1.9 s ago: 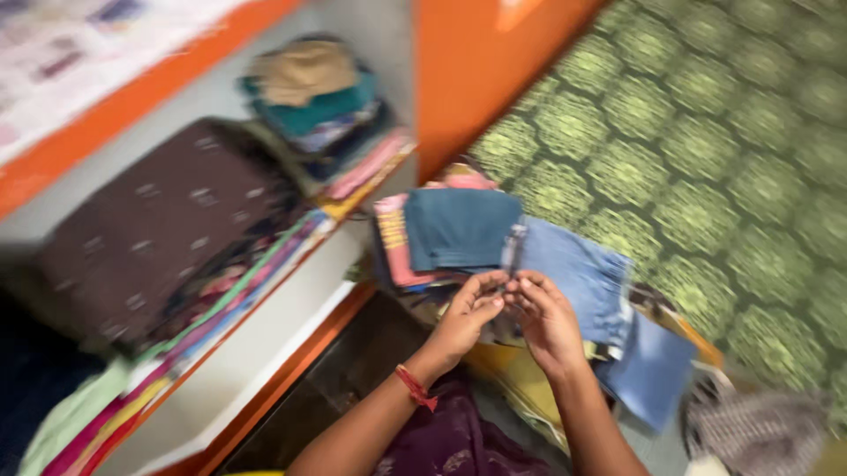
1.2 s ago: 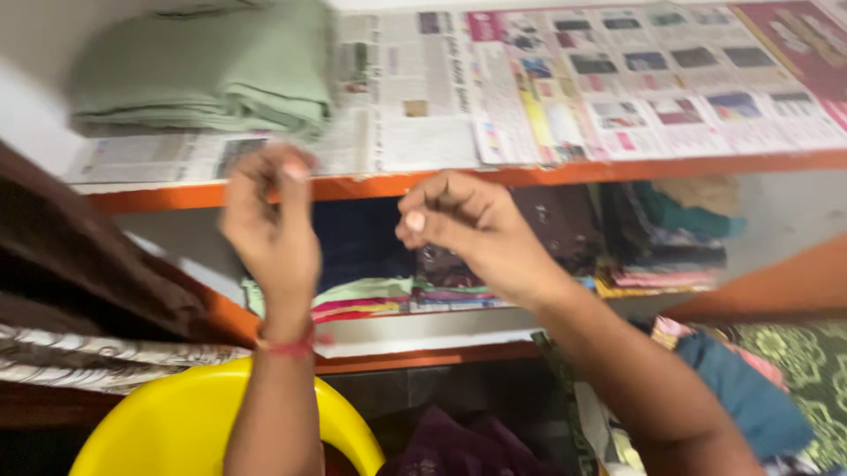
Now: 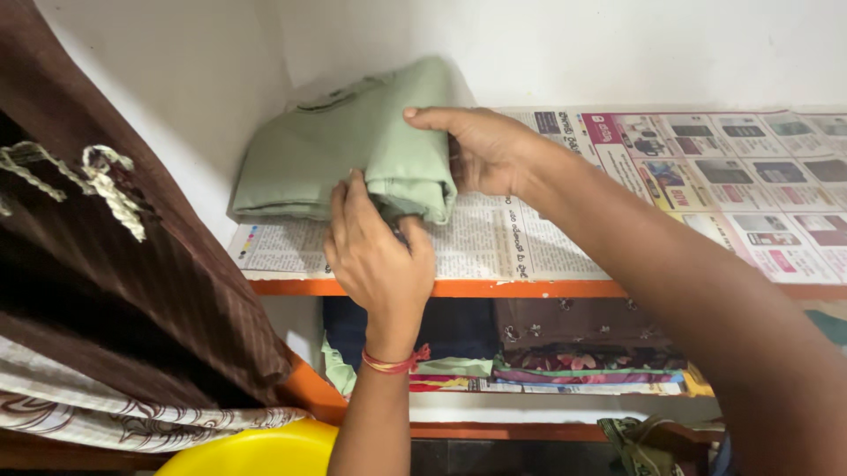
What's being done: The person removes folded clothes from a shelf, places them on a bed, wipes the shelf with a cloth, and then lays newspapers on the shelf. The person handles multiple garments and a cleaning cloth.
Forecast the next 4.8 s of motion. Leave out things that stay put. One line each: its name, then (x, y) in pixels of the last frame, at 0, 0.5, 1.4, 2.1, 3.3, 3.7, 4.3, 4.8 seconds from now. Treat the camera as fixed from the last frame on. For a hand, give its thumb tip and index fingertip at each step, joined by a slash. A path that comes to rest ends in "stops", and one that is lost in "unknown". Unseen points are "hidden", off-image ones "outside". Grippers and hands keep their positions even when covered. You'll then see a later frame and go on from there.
folded light green garment: (347, 148) (409, 136) outside outside outside stops
left hand: (402, 217)/(356, 171) (395, 210)/(334, 172) outside outside outside outside outside outside
right hand: (409, 116)/(408, 128) (493, 129)/(470, 112) outside outside outside outside outside outside

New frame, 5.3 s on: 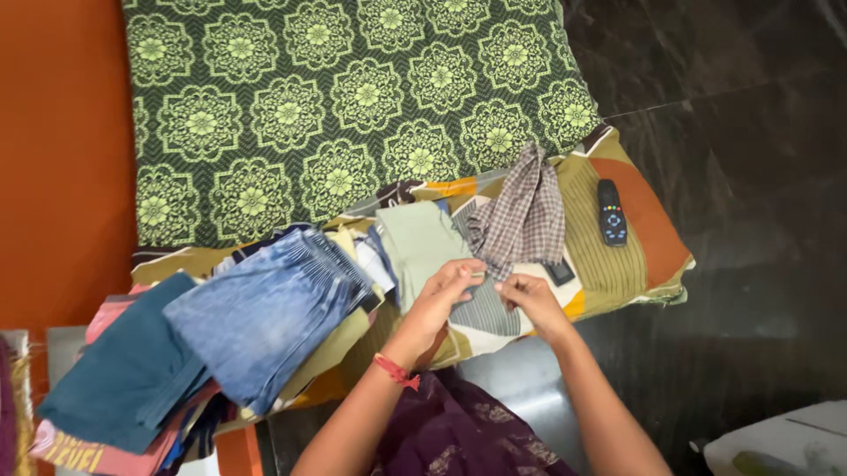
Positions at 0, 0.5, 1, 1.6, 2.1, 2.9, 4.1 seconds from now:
checkered cleaning cloth: (520, 218) (515, 205) (508, 175) (402, 263) outside outside hidden
left hand: (460, 270)/(479, 266) (422, 237)/(437, 236) (424, 225)/(421, 216) (320, 286)/(289, 240) outside unknown
right hand: (499, 288)/(501, 291) (518, 208)/(560, 194) (541, 165)/(530, 146) (495, 214)/(479, 191) (280, 433)/(221, 368) outside unknown

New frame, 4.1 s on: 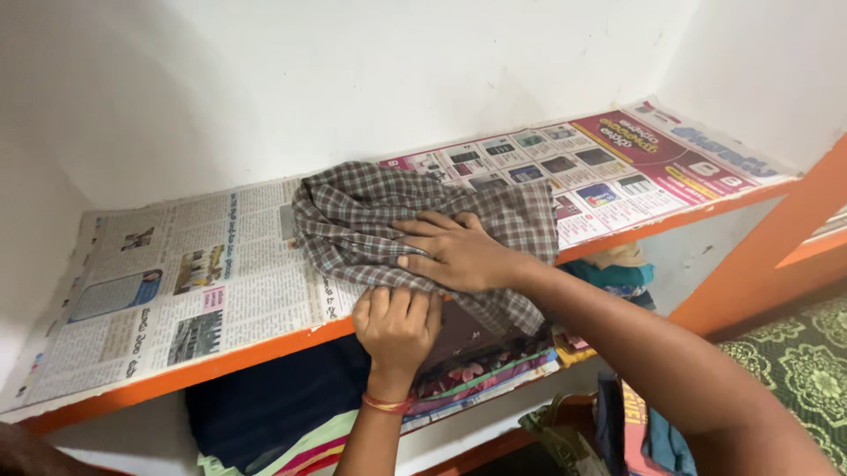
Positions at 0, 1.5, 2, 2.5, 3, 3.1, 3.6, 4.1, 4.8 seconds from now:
checkered cleaning cloth: (417, 231) (590, 208) (598, 226) outside outside outside outside outside (830, 184)
pink advertisement newspaper sheet: (589, 172) (589, 172) (607, 192) (837, 331) outside outside outside stops
white text newspaper sheet: (185, 284) (185, 284) (263, 290) (526, 288) (738, 352) (722, 370) (700, 398) stops
left hand: (436, 286)/(424, 289) (473, 274)/(472, 254) (486, 272)/(488, 259) (700, 399)/(721, 375) outside outside outside outside (697, 293)/(668, 254)
right hand: (406, 263)/(399, 236) (560, 242)/(570, 178) (608, 260)/(591, 228) outside outside outside outside outside outside

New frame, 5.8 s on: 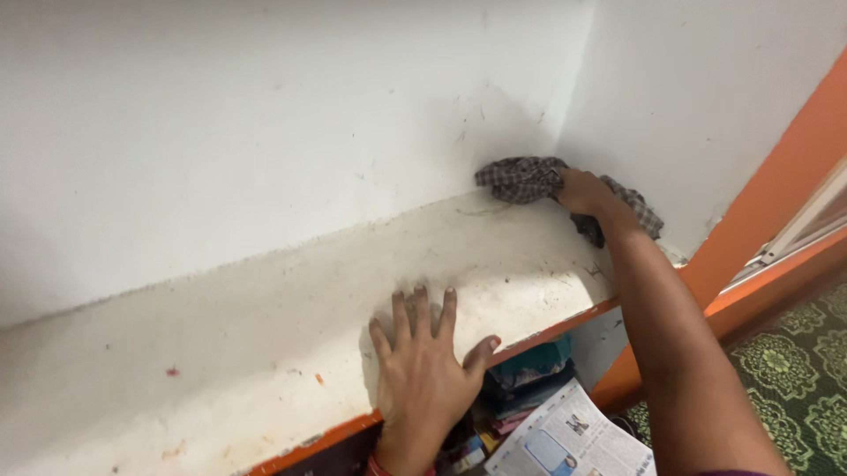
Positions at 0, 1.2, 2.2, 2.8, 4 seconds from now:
checkered cleaning cloth: (556, 189) (250, 288) outside outside outside
left hand: (492, 337)/(447, 283) outside outside outside outside
right hand: (554, 193)/(556, 174) (226, 331)/(229, 313) outside outside unknown

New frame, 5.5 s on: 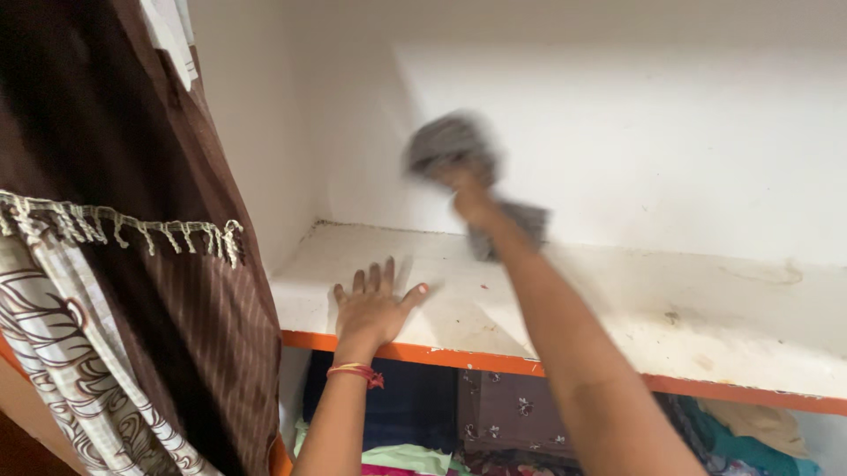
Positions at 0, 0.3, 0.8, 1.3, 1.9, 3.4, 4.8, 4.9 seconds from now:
checkered cleaning cloth: (466, 172) (441, 253) (758, 295) (819, 336) (821, 79) (715, 321) outside outside
left hand: (425, 285)/(389, 258) (420, 286)/(376, 250) (492, 301)/(473, 269) (760, 352)/(695, 292) (748, 368)/(697, 329) (749, 353)/(705, 297) outside/(776, 347) outside/(779, 346)
right hand: (463, 203)/(443, 174) (430, 283)/(425, 255) (710, 303)/(706, 282) (840, 368)/(808, 338) (729, 94)/(742, 60) (726, 318)/(686, 289) outside outside

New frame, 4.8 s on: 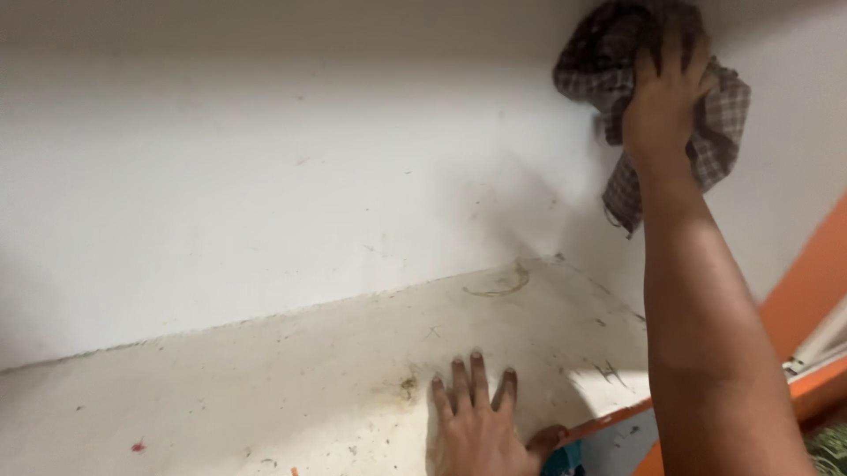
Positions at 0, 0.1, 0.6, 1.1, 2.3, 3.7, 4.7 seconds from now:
checkered cleaning cloth: (651, 99) (635, 119) (598, 300) (524, 379) outside outside outside
left hand: (564, 428)/(500, 373) (567, 425)/(502, 371) (564, 427)/(505, 366) outside/(496, 412) outside outside outside
right hand: (660, 91)/(650, 58) (625, 114)/(615, 93) (634, 323)/(609, 289) (556, 402)/(550, 369) outside outside outside

